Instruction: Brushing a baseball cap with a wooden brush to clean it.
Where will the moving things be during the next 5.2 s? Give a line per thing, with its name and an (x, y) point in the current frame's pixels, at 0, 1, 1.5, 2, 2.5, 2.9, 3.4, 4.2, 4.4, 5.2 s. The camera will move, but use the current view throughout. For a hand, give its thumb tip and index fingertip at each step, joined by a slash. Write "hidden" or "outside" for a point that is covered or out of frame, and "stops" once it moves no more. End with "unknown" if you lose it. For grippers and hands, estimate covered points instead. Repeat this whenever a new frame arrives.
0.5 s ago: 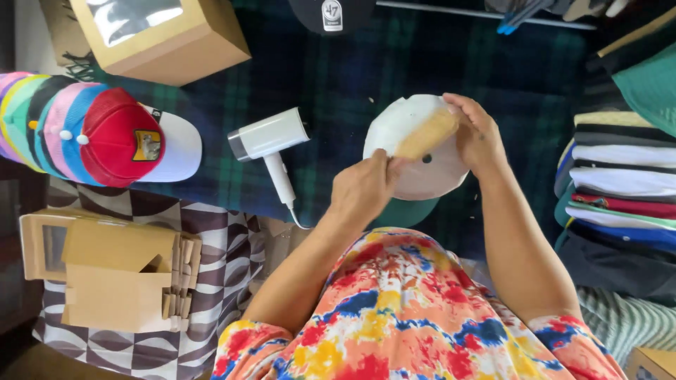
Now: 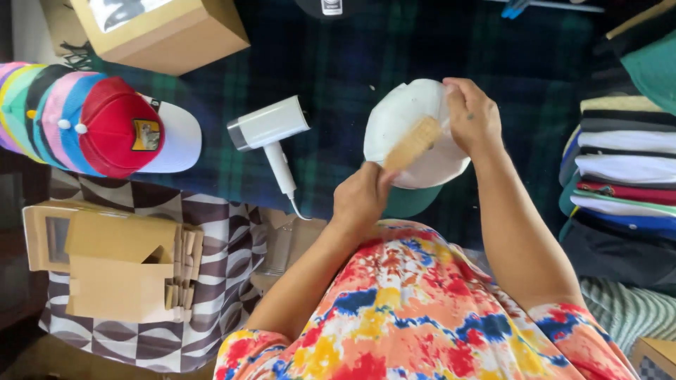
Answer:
wooden brush: (411, 147) (364, 168) (352, 184) (364, 198) (400, 217) (391, 189) (362, 146) (404, 196) (517, 168) (508, 150)
left hand: (386, 174)/(371, 181) (360, 194)/(366, 202) (347, 213)/(341, 218) (333, 194)/(333, 193) (374, 208)/(366, 200) (356, 193)/(343, 194) (373, 184)/(375, 190) (370, 186)/(371, 189) (369, 187)/(371, 189) (366, 177)/(362, 173)
right hand: (452, 87)/(443, 82) (456, 85)/(446, 79) (454, 85)/(444, 82) (455, 83)/(446, 82) (453, 85)/(445, 82) (455, 84)/(444, 82) (399, 197)/(410, 176) (433, 208)/(437, 199) (506, 198)/(515, 199) (498, 184)/(511, 167)

